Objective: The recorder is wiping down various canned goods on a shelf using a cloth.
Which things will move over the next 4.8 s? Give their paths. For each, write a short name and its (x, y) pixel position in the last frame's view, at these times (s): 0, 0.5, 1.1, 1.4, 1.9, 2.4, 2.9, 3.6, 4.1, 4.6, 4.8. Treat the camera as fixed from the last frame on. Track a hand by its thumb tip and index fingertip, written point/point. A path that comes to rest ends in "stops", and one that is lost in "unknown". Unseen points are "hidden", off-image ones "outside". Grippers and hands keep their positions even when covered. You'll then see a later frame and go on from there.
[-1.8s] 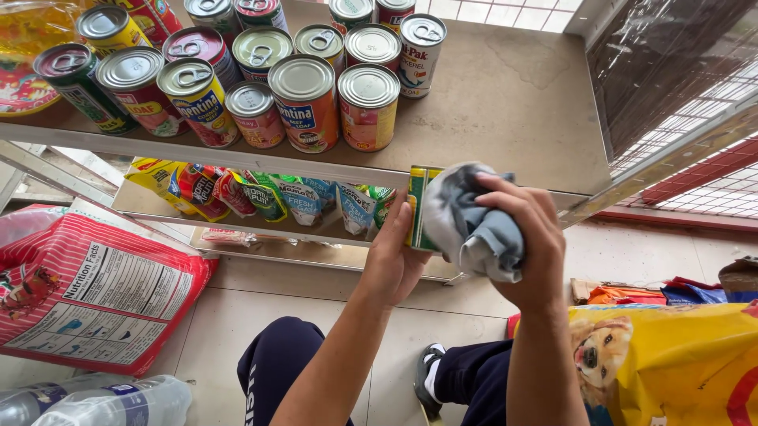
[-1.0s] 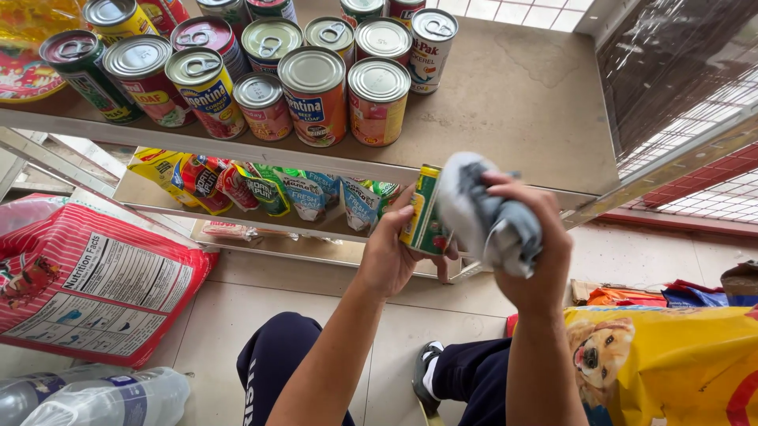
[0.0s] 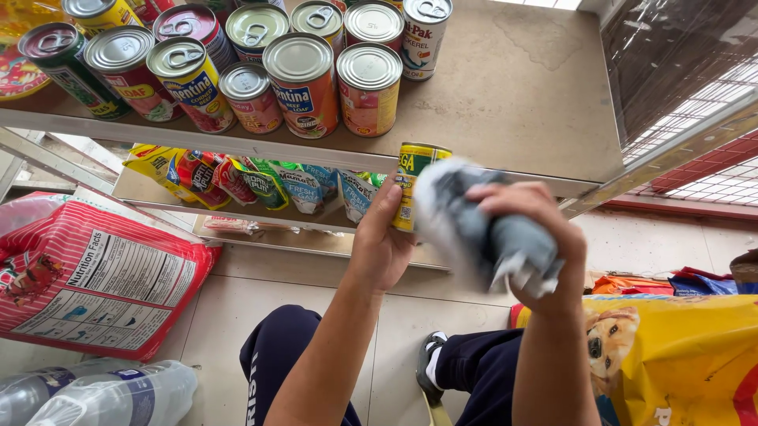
green and yellow Mega sardines can: (417, 183) (434, 186) (448, 220) (427, 205) (438, 214) (435, 216) (437, 211) (427, 220) (431, 204) (415, 216) (425, 213)
grey and white cloth: (483, 225) (472, 267) (507, 199) (476, 226) (507, 206) (513, 237) (486, 286) (503, 244) (472, 286) (462, 228) (490, 209)
left hand: (395, 196)/(416, 164) (413, 205)/(416, 166) (427, 210)/(445, 187) (415, 198)/(438, 185) (412, 195)/(434, 177) (402, 192)/(437, 187) (422, 207)/(439, 184) (417, 209)/(427, 177) (413, 209)/(423, 187) (406, 202)/(425, 190) (406, 200)/(420, 183)
right hand: (478, 272)/(474, 209) (467, 276)/(468, 230) (503, 205)/(505, 187) (475, 228)/(477, 209) (500, 226)/(501, 204) (483, 249)/(498, 227) (480, 280)/(476, 256) (485, 263)/(489, 234) (482, 279)/(462, 257) (462, 233)/(464, 212) (486, 253)/(482, 210)

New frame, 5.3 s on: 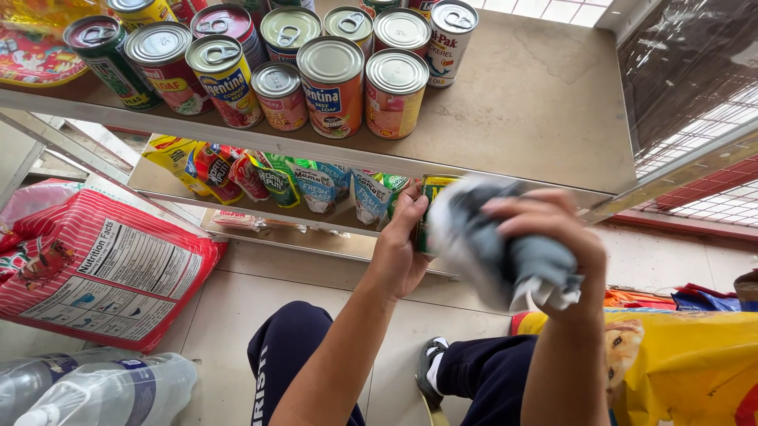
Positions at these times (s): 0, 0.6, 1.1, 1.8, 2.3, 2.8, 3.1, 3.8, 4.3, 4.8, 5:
green and yellow Mega sardines can: (430, 213) (442, 223) (507, 68) outside outside outside outside hidden hidden hidden hidden
grey and white cloth: (497, 243) (495, 212) (474, 219) (454, 216) (447, 211) (451, 216) (451, 214) (456, 222) (468, 220) (468, 220) (460, 226)
left hand: (420, 195)/(432, 177) (430, 207)/(433, 178) (549, 143)/(496, 4) outside outside outside outside unknown
right hand: (515, 274)/(490, 233) (488, 225)/(504, 196) (476, 229)/(486, 212) (459, 221)/(466, 203) (455, 222)/(460, 201) (458, 224)/(461, 203) (457, 225)/(461, 202) (461, 230)/(467, 208) (474, 225)/(477, 206) (476, 229)/(479, 209) (467, 233)/(471, 212)

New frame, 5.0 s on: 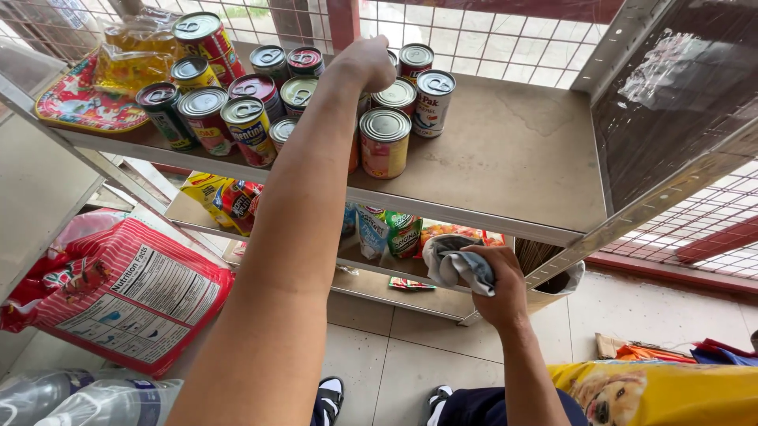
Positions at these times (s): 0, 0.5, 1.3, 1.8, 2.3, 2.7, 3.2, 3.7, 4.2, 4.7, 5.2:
grey and white cloth: (457, 264) (451, 264) (443, 277) (447, 271) (445, 267) (533, 241) (442, 216) (485, 193) (451, 227) (444, 230) (472, 195)
green Gold Cup sardines can: (388, 63) (381, 41) (452, 156) (451, 155) (452, 178) (433, 212) (434, 211) (435, 210) (445, 195) (454, 181) (434, 223)
left hand: (373, 74)/(381, 48) (388, 15)/(376, 6) (479, 154)/(429, 125) (433, 196)/(424, 159) (472, 185)/(458, 154) (419, 196)/(440, 182) (425, 201)/(443, 183) (422, 196)/(429, 182) (433, 196)/(435, 176) (422, 199)/(430, 179) (429, 194)/(436, 182)
right hand: (464, 272)/(466, 251) (457, 271)/(456, 252) (459, 288)/(449, 263) (470, 286)/(452, 256) (464, 281)/(451, 252) (539, 251)/(552, 231) (439, 244)/(444, 219) (474, 228)/(479, 208) (468, 258)/(460, 226) (457, 241)/(456, 229) (465, 222)/(471, 202)

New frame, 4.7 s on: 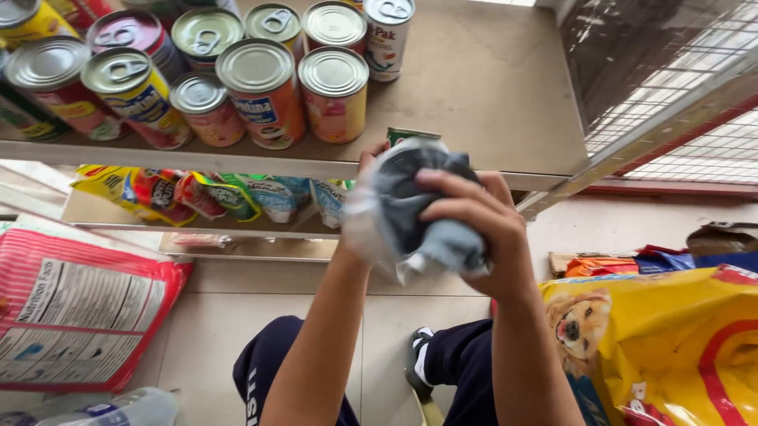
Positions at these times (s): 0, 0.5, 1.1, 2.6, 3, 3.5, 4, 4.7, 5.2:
grey and white cloth: (415, 213) (443, 166) (447, 235) (447, 183) (424, 186) (460, 154) (471, 153) (477, 145) (464, 156)
green Gold Cup sardines can: (412, 142) (395, 197) (410, 155) (405, 164) (396, 136) (404, 172) stops
left hand: (376, 168)/(382, 141) (386, 163)/(391, 146) (381, 164)/(392, 151) (384, 150)/(397, 143) (378, 157)/(391, 143) (377, 155)/(391, 142) (379, 153)/(393, 139) (380, 153)/(393, 140) (378, 159)/(384, 136)
right hand: (431, 225)/(428, 211) (438, 200)/(443, 174) (461, 241)/(451, 223) (457, 186)/(449, 179) (436, 195)/(429, 190) (466, 170)/(459, 170) (471, 193)/(493, 169) (483, 172)/(482, 143) (457, 185)/(460, 170)

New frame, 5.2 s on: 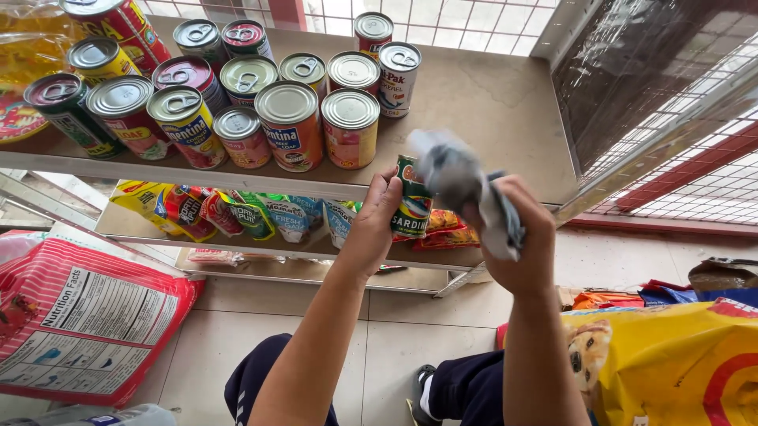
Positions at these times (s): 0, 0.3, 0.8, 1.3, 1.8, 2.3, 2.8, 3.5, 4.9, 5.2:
grey and white cloth: (464, 187) (465, 171) (441, 208) (435, 198) (466, 171) (484, 171) (481, 176) (434, 196) (457, 203) (472, 186)
green Gold Cup sardines can: (412, 199) (410, 200) (407, 182) (404, 163) (420, 196) (415, 194) (414, 189) (392, 181) (404, 198) (404, 187)
left hand: (389, 188)/(395, 167) (390, 183)/(403, 171) (385, 183)/(402, 173) (386, 179)/(401, 168) (396, 180)/(410, 171) (397, 176)/(408, 170) (387, 184)/(408, 168) (378, 181)/(390, 154) (385, 187)/(398, 151) (378, 189)/(393, 168)
right hand: (458, 213)/(461, 199) (467, 191)/(469, 178) (454, 218)/(448, 211) (461, 203)/(457, 196) (463, 197)/(465, 166) (481, 196)/(481, 180) (476, 197)/(478, 186) (442, 218)/(462, 203) (456, 228)/(472, 224) (476, 209)/(491, 208)

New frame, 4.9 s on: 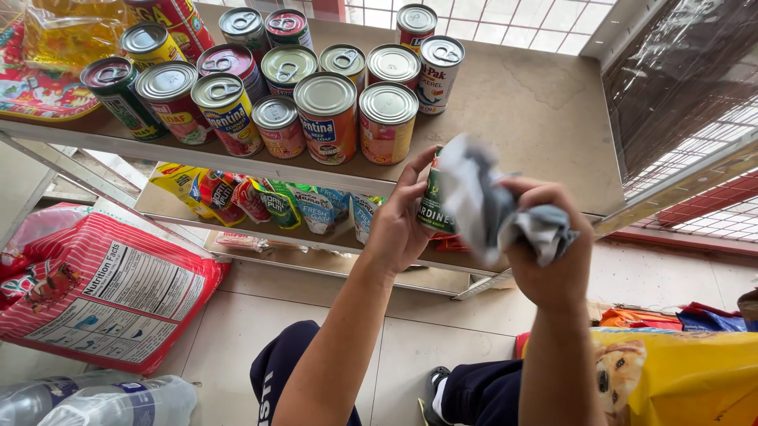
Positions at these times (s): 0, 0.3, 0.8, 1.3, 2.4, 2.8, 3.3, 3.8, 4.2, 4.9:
grey and white cloth: (495, 204) (512, 187) (526, 203) (477, 238) (504, 198) (503, 206) (459, 257) (471, 237) (476, 247) (476, 238)
green Gold Cup sardines can: (437, 195) (437, 185) (444, 188) (460, 162) (438, 189) (442, 188) (464, 181) (453, 173) (461, 181) (463, 170)
left hand: (419, 183)/(435, 146) (411, 184)/(428, 164) (425, 174)/(436, 141) (423, 180)/(442, 168) (413, 175)/(439, 175) (421, 174)/(443, 165) (434, 185)/(445, 156) (416, 178)/(436, 167) (435, 188)/(444, 162) (438, 191)/(440, 160)
right hand: (492, 230)/(511, 227) (515, 212)/(532, 211) (515, 217)/(542, 221) (490, 231)/(515, 241) (504, 223)/(521, 225) (491, 228)/(515, 232) (471, 244)/(491, 250) (477, 239)/(494, 234) (475, 236)/(507, 242) (484, 229)/(506, 238)

